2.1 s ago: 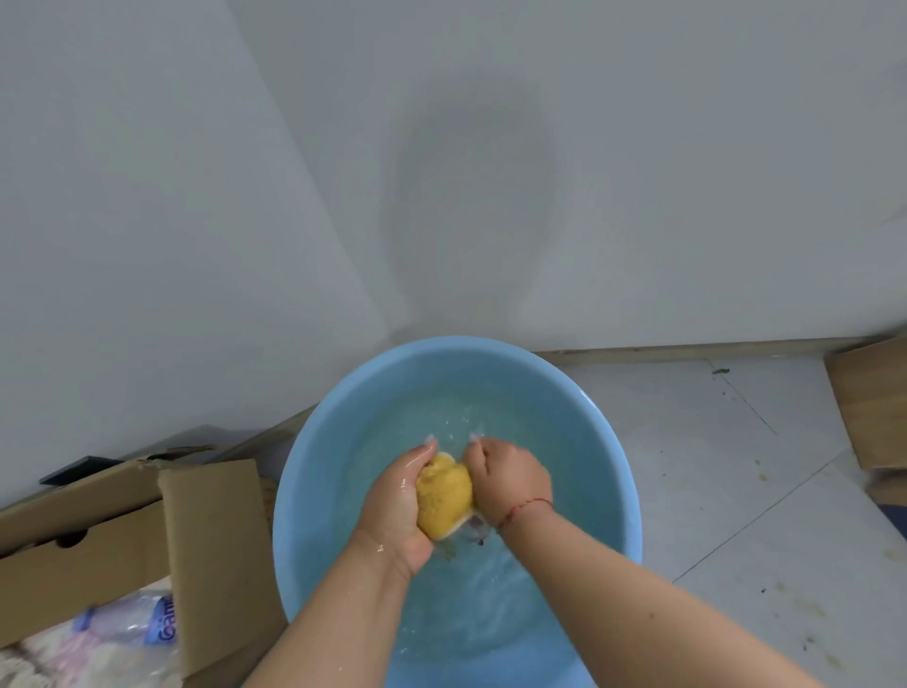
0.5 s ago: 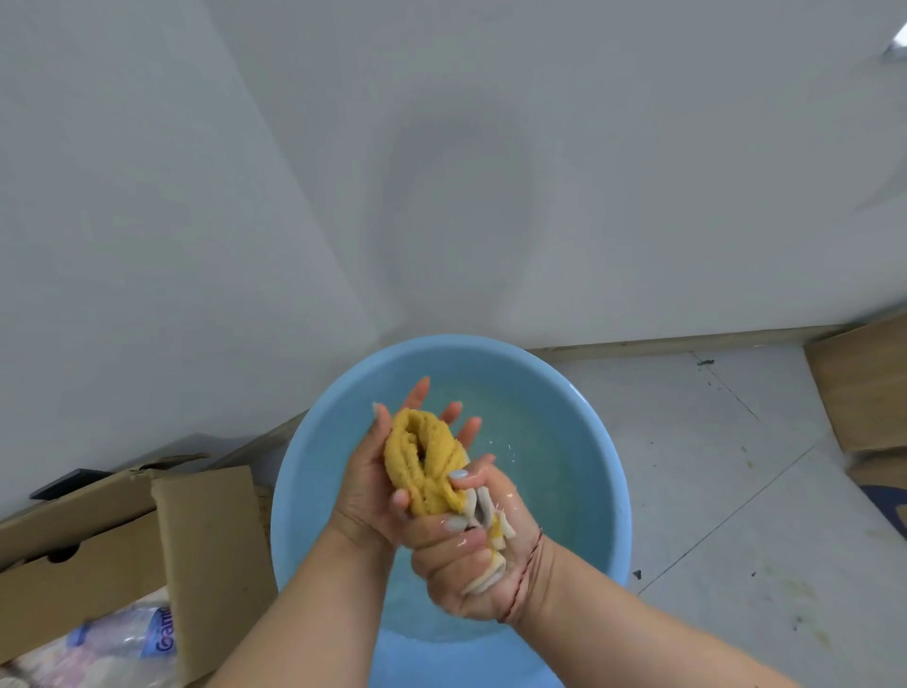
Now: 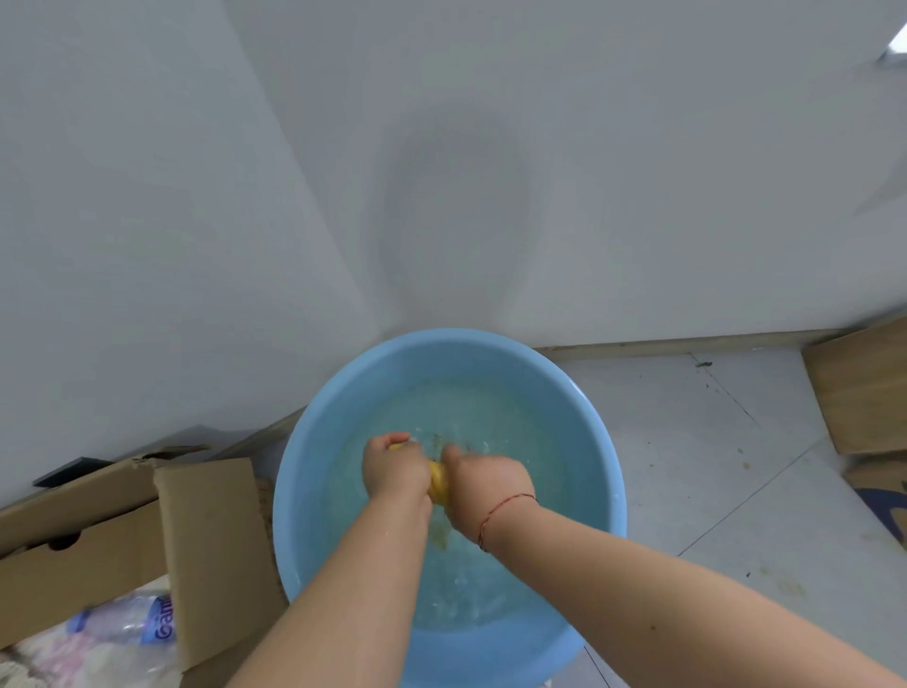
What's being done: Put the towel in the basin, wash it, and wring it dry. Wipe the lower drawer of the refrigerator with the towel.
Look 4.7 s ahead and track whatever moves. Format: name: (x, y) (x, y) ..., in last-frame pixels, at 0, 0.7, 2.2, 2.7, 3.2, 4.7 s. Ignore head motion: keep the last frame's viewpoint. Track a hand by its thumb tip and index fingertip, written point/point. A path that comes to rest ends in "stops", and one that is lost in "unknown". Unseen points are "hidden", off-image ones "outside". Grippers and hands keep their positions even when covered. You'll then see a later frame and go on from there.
yellow towel: (438, 482) (430, 473) (439, 450) (435, 443) (556, 397) hidden
left hand: (412, 445)/(410, 433) (402, 364)/(453, 355) (437, 420)/(439, 433) (406, 452)/(438, 444) (554, 403)/(574, 374) unknown

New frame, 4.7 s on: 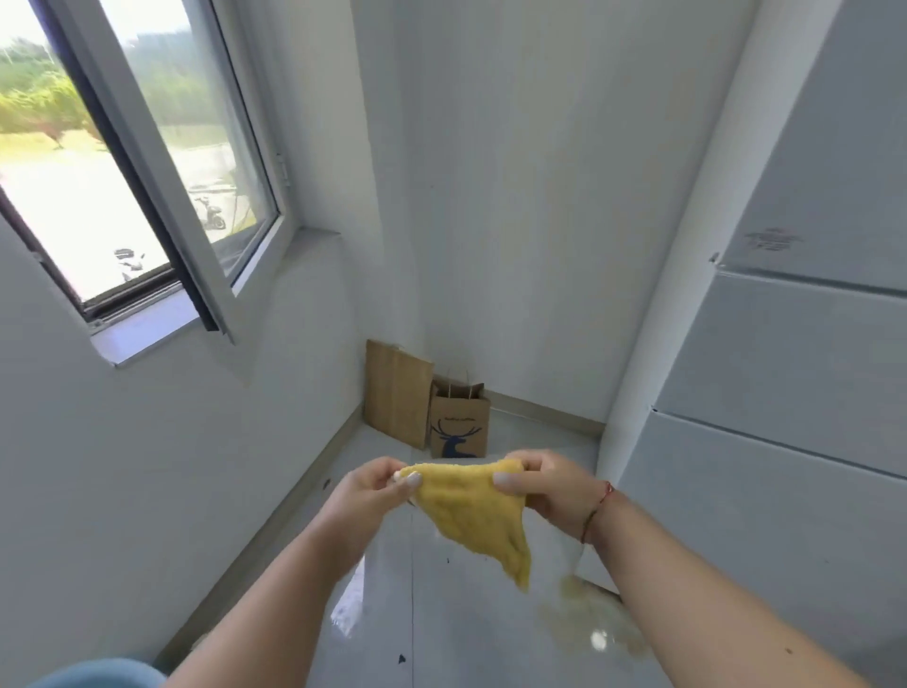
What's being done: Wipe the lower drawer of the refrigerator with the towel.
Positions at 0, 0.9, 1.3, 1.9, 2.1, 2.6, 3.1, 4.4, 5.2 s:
yellow towel: (475, 508) (739, 514) (744, 516) (805, 530) (844, 548) outside outside outside (886, 505)
white lower refrigerator door: (792, 531) (792, 531) (792, 531) (769, 509) (755, 527) (792, 554) (803, 565) (792, 558) (803, 542)
left hand: (424, 474)/(418, 487) (704, 438)/(722, 452) (627, 387)/(637, 407) (636, 383)/(667, 402) (634, 394)/(663, 421) (635, 440)/(659, 458) (639, 467)/(668, 484) (657, 458)/(658, 469) (647, 433)/(642, 455)
right hand: (485, 474)/(496, 482) (762, 480)/(699, 465) (820, 507)/(752, 482) (883, 497)/(805, 495) (895, 523)/(851, 515) outside outside outside outside/(886, 479)

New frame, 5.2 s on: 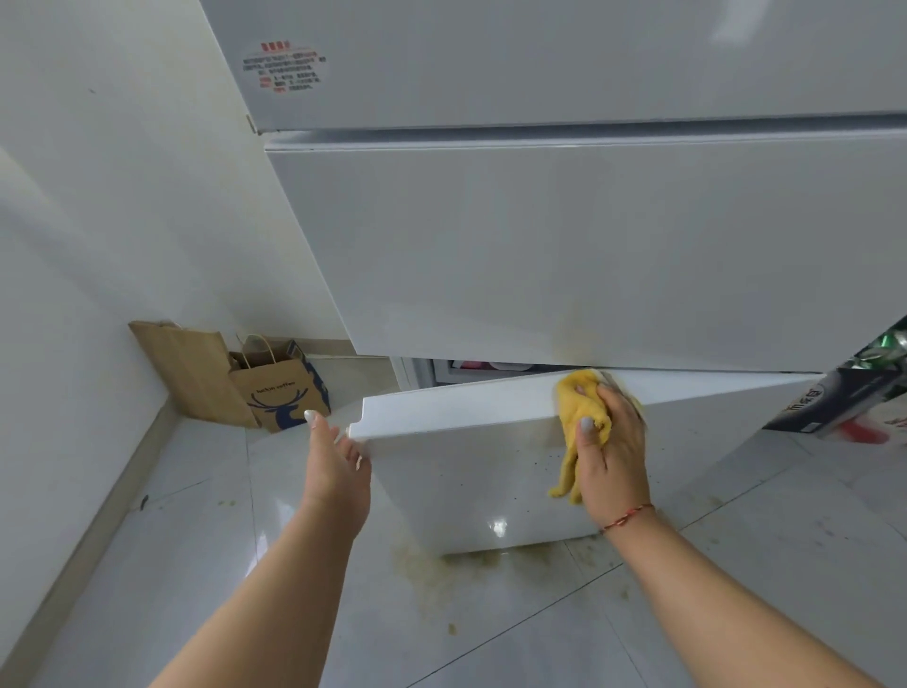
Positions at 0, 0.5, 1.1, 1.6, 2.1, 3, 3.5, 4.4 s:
yellow towel: (581, 418) (518, 408) (492, 391) (404, 378) (473, 411) (536, 395) (685, 399) (737, 433)
white lower refrigerator door: (546, 461) (572, 453) (538, 448) stops
left hand: (318, 403)/(351, 420) (335, 377)/(376, 373) (357, 383)/(369, 351) (350, 414)/(370, 384) (375, 460)/(398, 410) (475, 423)/(490, 382) (486, 413)/(498, 374) (565, 418)/(577, 372)
right hand: (588, 411)/(597, 378) (537, 405)/(534, 393) (463, 431)/(483, 374) (393, 401)/(376, 376) (462, 426)/(447, 409) (510, 406)/(515, 381) (647, 398)/(706, 382) (749, 453)/(797, 412)

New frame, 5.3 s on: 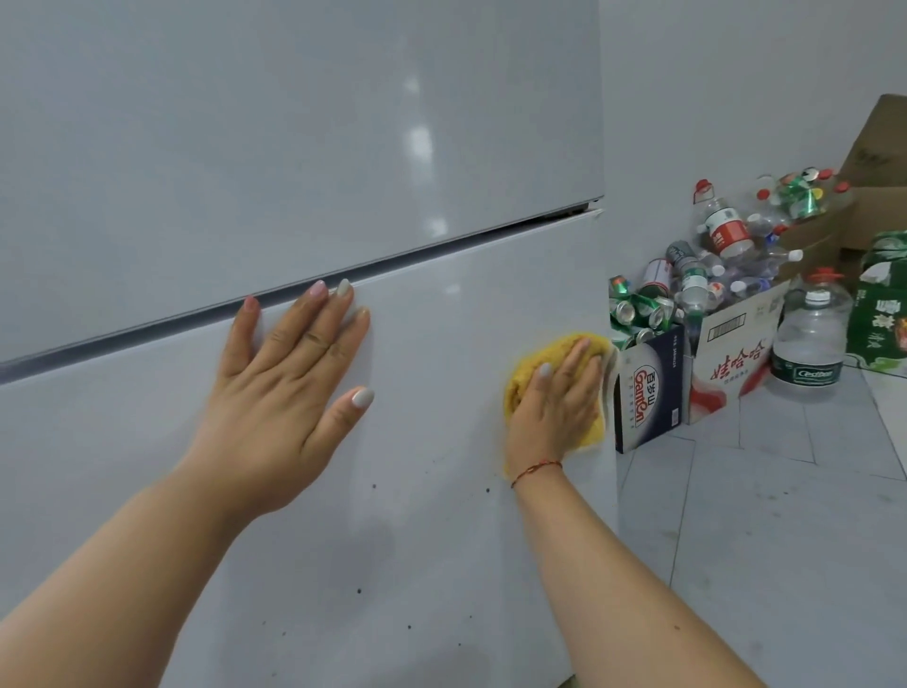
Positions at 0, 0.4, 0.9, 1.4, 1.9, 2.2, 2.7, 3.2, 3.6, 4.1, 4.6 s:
yellow towel: (556, 380) (340, 488) (543, 412) (254, 538) (302, 594) (463, 498) (570, 489) (302, 631) (228, 683) outside outside
left hand: (362, 380)/(354, 316) (355, 375)/(358, 315) (352, 371)/(361, 310) (36, 517)/(135, 464) (99, 622)/(188, 589) (321, 589)/(333, 529) (311, 578)/(335, 525) outside/(119, 652) outside outside/(268, 687) outside/(317, 664)
right hand: (551, 364)/(588, 340) (269, 554)/(257, 486) (528, 401)/(565, 371) (182, 609)/(179, 528) (304, 644)/(256, 629) (430, 545)/(413, 498) (583, 465)/(616, 454) (265, 619)/(381, 592) (253, 649)/(322, 597) outside/(312, 668) (394, 638)/(394, 649)

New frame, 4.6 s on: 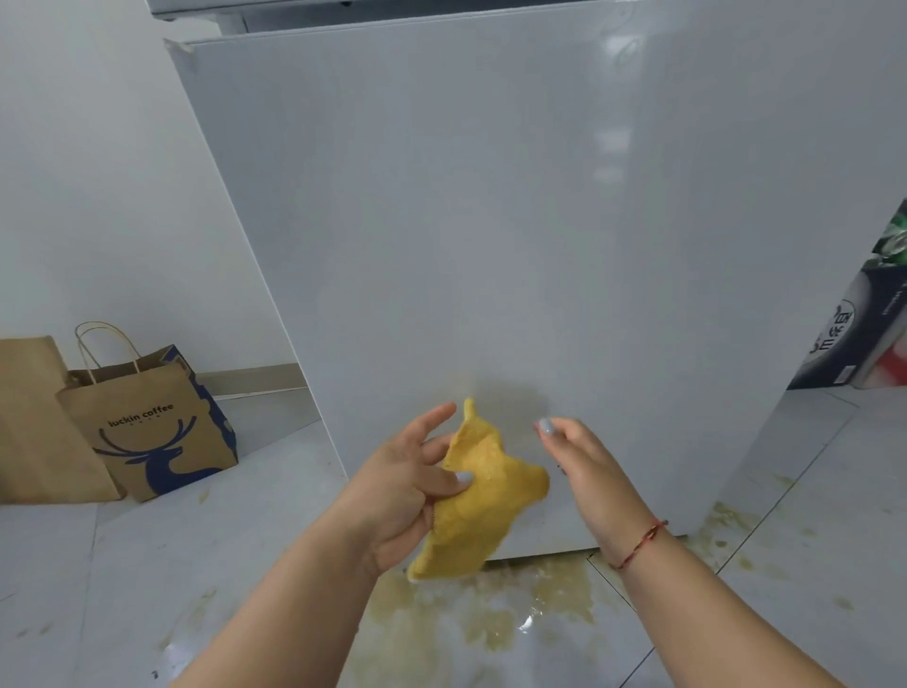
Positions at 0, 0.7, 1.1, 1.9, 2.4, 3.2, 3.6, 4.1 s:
yellow towel: (479, 496) (504, 518) (488, 541) (571, 533) (610, 457) (665, 426) (683, 387) (712, 454)
left hand: (468, 485)/(464, 411) (480, 526)/(453, 537) (444, 480)/(460, 470) (581, 488)/(583, 475) (470, 451)/(486, 450) (558, 392)/(581, 397) (663, 384)/(651, 341) (661, 391)/(650, 336)
right hand: (537, 416)/(525, 431) (527, 469)/(550, 466) (489, 529)/(507, 515) (599, 482)/(550, 473) (647, 433)/(615, 444) (662, 409)/(705, 421) (648, 371)/(701, 370) (719, 440)/(744, 459)

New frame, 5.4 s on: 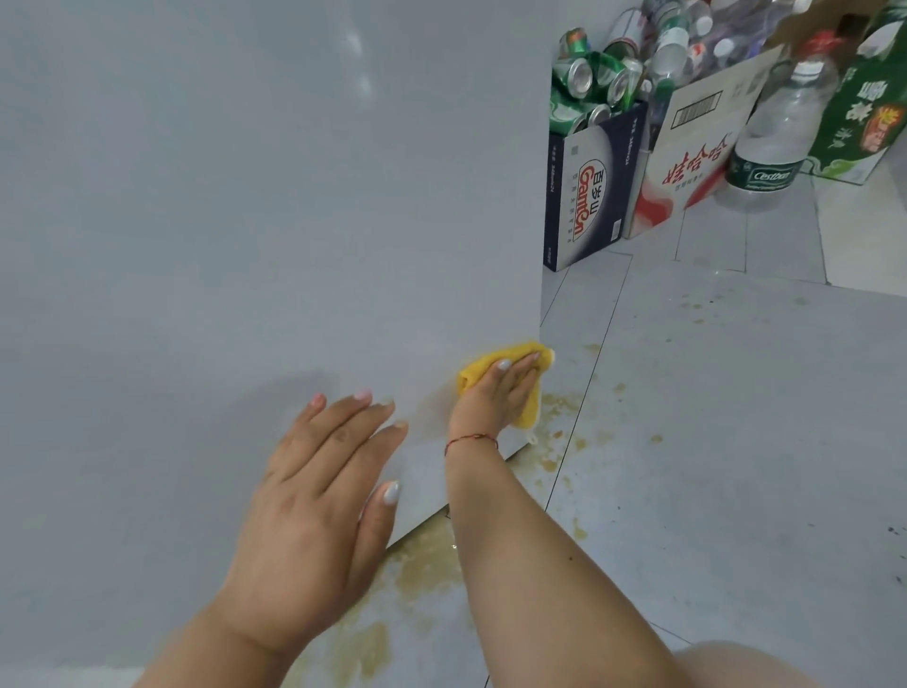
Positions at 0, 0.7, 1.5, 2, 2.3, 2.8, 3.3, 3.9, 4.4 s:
yellow towel: (507, 373) (502, 439) (383, 493) (373, 469) (420, 442) (333, 498) (144, 611) (124, 661) (217, 652)
left hand: (393, 464)/(398, 426) (387, 494)/(433, 486) (321, 528)/(370, 568) (347, 499)/(372, 472) (403, 486)/(428, 454) (276, 556)/(310, 534) (11, 668)/(122, 596) outside/(134, 614) (113, 679)/(205, 617)
right hand: (509, 361)/(538, 354) (499, 427)/(529, 433) (438, 447)/(378, 456) (449, 423)/(396, 444) (435, 432)/(429, 407) (360, 458)/(350, 481) (257, 498)/(193, 563) (223, 563)/(118, 637) (299, 582)/(238, 617)

